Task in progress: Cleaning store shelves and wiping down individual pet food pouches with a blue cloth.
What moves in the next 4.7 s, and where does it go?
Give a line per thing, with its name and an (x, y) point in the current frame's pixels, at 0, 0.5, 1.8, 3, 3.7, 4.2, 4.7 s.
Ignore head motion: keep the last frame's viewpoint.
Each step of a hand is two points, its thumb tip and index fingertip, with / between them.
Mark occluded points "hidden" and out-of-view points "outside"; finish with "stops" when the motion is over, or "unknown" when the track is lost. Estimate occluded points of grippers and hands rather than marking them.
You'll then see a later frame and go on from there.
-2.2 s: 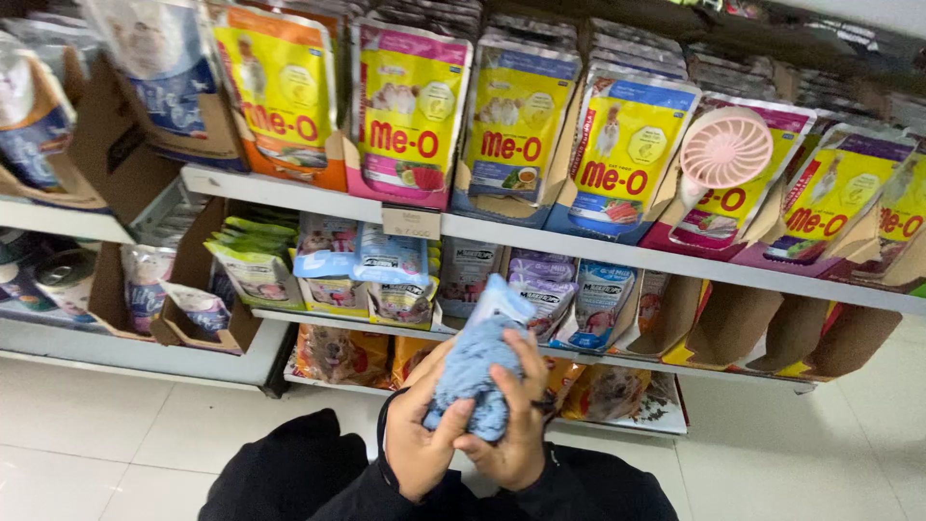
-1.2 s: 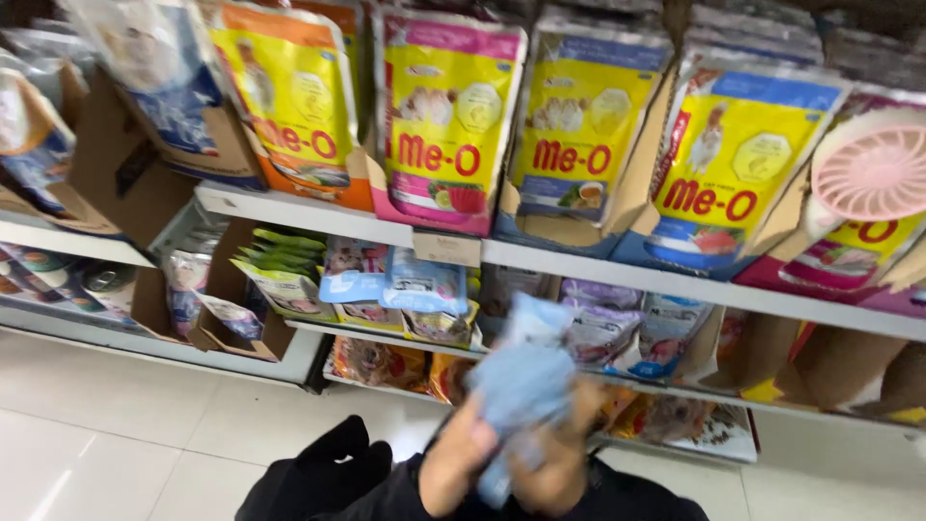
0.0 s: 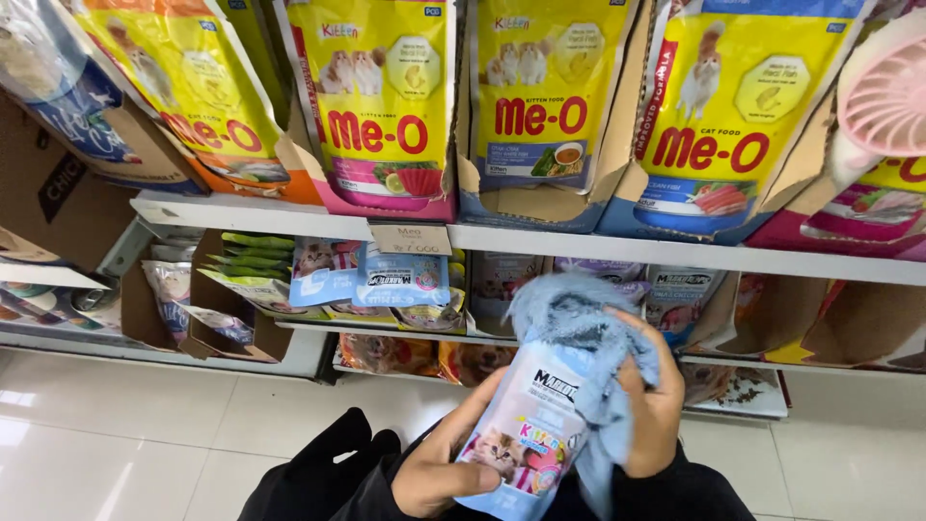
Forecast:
blue cloth: (600, 362) (646, 367) (522, 380) (494, 442) (489, 446) (492, 446) (479, 466)
light blue kitten food pouch: (530, 430) (571, 402) hidden (504, 384) (503, 387) (506, 384) (504, 371)
left hand: (482, 481)/(515, 371) (536, 422)/(518, 354) (490, 441)/(515, 378) (505, 456)/(492, 366) (501, 458)/(497, 362) (505, 458)/(496, 360) (468, 399)/(502, 381)
right hand: (604, 370)/(605, 329) (639, 473)/(627, 423) (525, 434)/(527, 402) (883, 188)/(885, 149) (849, 169)/(831, 163) (846, 252)/(903, 195) (472, 477)/(473, 408)

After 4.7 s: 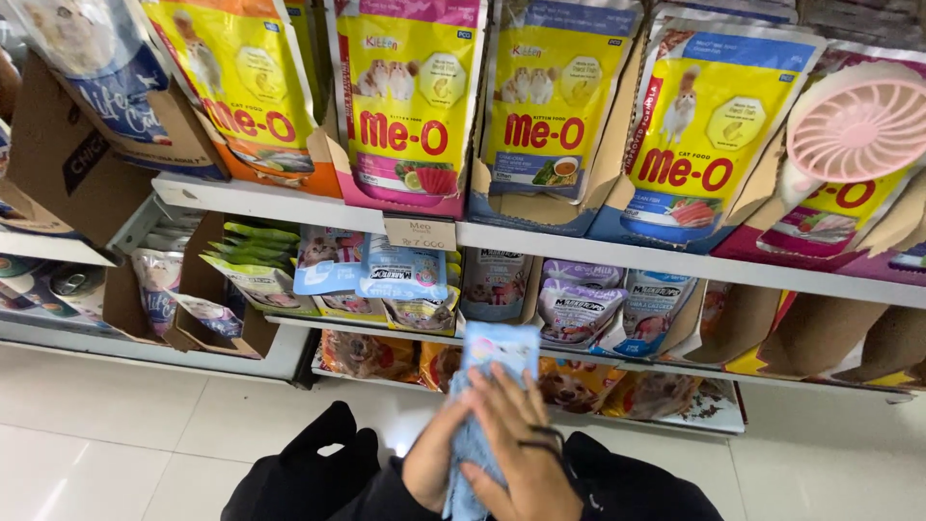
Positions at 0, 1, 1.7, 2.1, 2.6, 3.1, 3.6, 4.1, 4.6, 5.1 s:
blue cloth: (475, 456) (478, 468) (480, 444) (539, 386) (594, 429) (574, 369) (540, 366) (596, 373) (658, 382) (571, 348)
light blue kitten food pouch: (498, 373) (492, 376) (494, 372) (487, 379) (519, 385) (520, 294) (499, 294) (516, 374) (488, 311) (519, 286)
left hand: (464, 397)/(495, 385) (464, 409)/(501, 365) (435, 393)/(466, 354) (484, 408)/(487, 357) (506, 417)/(514, 391) (486, 383)/(483, 353) (490, 373)/(489, 336) (496, 416)/(490, 313) (499, 366)/(471, 317) (498, 376)/(485, 331)
right hand: (466, 468)/(472, 400) (493, 463)/(474, 434) (480, 464)/(462, 446) (544, 384)/(554, 349) (560, 400)/(535, 371) (581, 308)/(564, 298) (547, 303)/(537, 298) (634, 405)/(589, 381) (640, 377)/(629, 329) (565, 329)/(571, 311)

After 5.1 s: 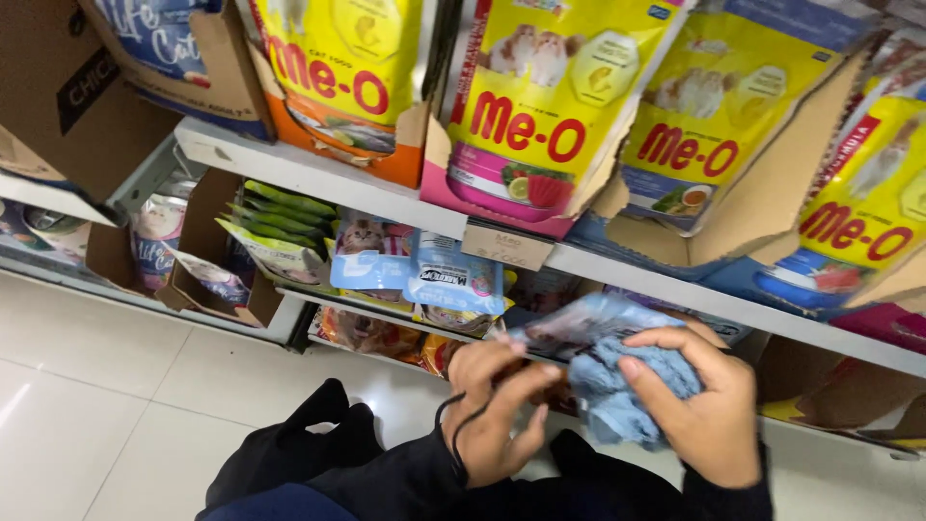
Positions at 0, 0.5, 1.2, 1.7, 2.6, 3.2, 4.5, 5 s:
blue cloth: (629, 388) (606, 360) (544, 405) (536, 407) (530, 457) (584, 497) (506, 464) (600, 443)
light blue kitten food pouch: (593, 321) (566, 309) (544, 290) (546, 297) stops
light blue kitten food pouch: (456, 278) (456, 278) (456, 278) (456, 278) (497, 353) (553, 448) (527, 408) (525, 439)
left hand: (539, 407)/(539, 364) (538, 415)/(553, 361) (523, 412)/(517, 357) (519, 407)/(519, 348) (440, 351)/(439, 304) (527, 484)/(553, 419) (469, 367)/(551, 386) (534, 431)/(540, 391)
right hand: (624, 364)/(633, 345) (610, 320)/(625, 313) (529, 369)/(542, 312) (521, 372)/(534, 314) (543, 439)/(562, 416) (618, 422)/(599, 402) (466, 517)/(460, 482) (609, 420)/(608, 376)

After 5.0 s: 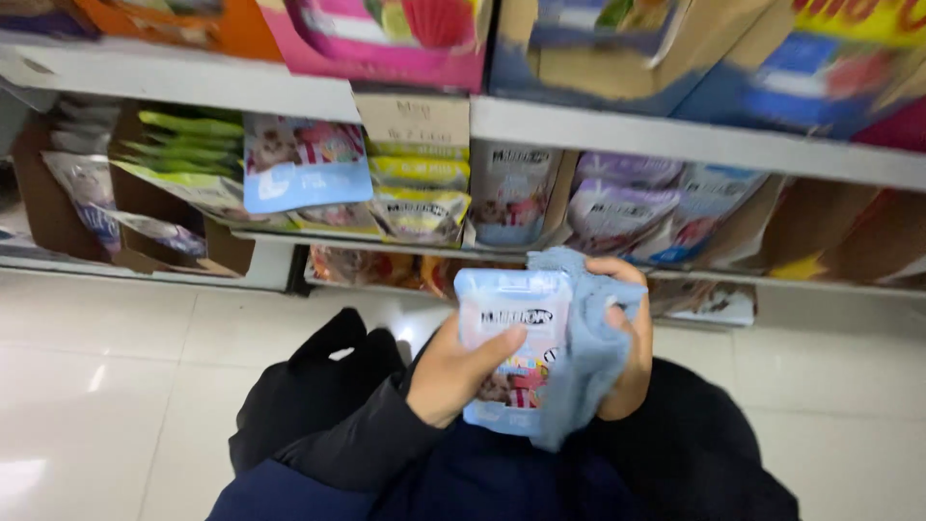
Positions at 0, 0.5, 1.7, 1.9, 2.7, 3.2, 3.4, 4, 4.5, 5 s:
blue cloth: (590, 340) (500, 355) (430, 408) (470, 372) (417, 423) (446, 363) (427, 398) (469, 358) (444, 381) (438, 382)
light blue kitten food pouch: (511, 347) hidden (497, 325) (483, 312) (519, 330) (519, 303) (489, 313) (505, 312) (491, 314) (478, 306)
left hand: (517, 337)/(525, 298) (472, 300)/(520, 276) (420, 301)/(512, 276) (430, 314)/(508, 301) (467, 348)/(524, 360) (457, 322)/(522, 322) (418, 302)/(500, 285) (436, 320)/(508, 299) (430, 302)/(516, 265) (405, 306)/(487, 272)
right hand: (597, 315)/(595, 270) (505, 375)/(515, 323) (413, 343)/(431, 398) (485, 366)/(485, 351) (426, 348)/(432, 392) (444, 313)/(462, 329) (429, 332)/(438, 370) (442, 307)/(453, 281) (437, 342)/(449, 360) (426, 335)/(437, 367)

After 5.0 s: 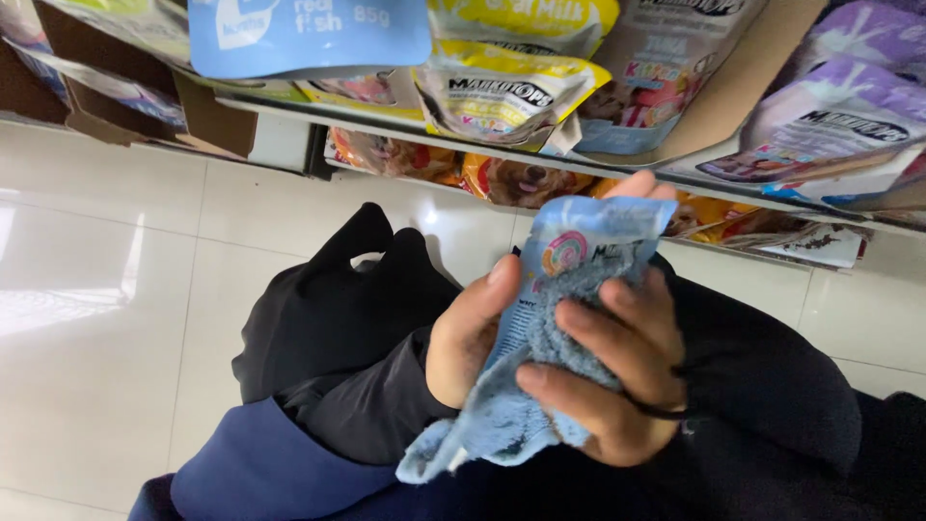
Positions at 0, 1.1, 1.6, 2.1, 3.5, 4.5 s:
blue cloth: (528, 384) (519, 383) (463, 367) (551, 229) (472, 366) (876, 305)
light blue kitten food pouch: (579, 268) (478, 278) (428, 263) (425, 293) (549, 271) (712, 192)
left hand: (491, 270)/(620, 227) (407, 295)/(516, 253) (359, 274)/(460, 238) (367, 255)/(466, 197) (515, 254)/(561, 201) (567, 219)/(597, 212)
right hand: (509, 309)/(530, 363) (556, 371)/(550, 377) (565, 270)/(579, 223) (565, 293)/(564, 231) (450, 439)/(447, 447) outside/(922, 170)

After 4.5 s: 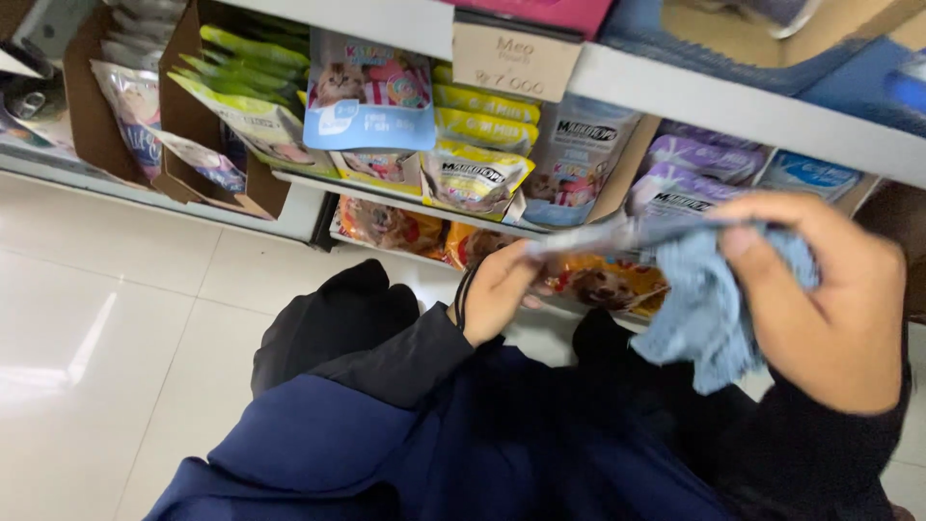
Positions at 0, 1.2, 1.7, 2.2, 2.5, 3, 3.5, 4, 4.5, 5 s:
blue cloth: (716, 301) (692, 247) (673, 246) (658, 244) (650, 244) (603, 263) (557, 254) (409, 246) (561, 384) (484, 315)
light blue kitten food pouch: (622, 236) (610, 189) (604, 174) (599, 161) (597, 154) (571, 157) stops
light blue kitten food pouch: (370, 93) (370, 93) (370, 93) (370, 93) (370, 93) (370, 93) (370, 93) (366, 95) (392, 289) (483, 233)
left hand: (526, 262)/(549, 257) (570, 293)/(582, 240) (583, 299)/(596, 238) (586, 299)/(595, 240) (571, 298)/(582, 241) (568, 298)/(568, 260) (512, 251)/(509, 244) (315, 156)/(371, 123) (364, 269)/(462, 230) (436, 246)/(515, 206)
right hand: (735, 231)/(727, 213) (721, 199)/(727, 184) unknown

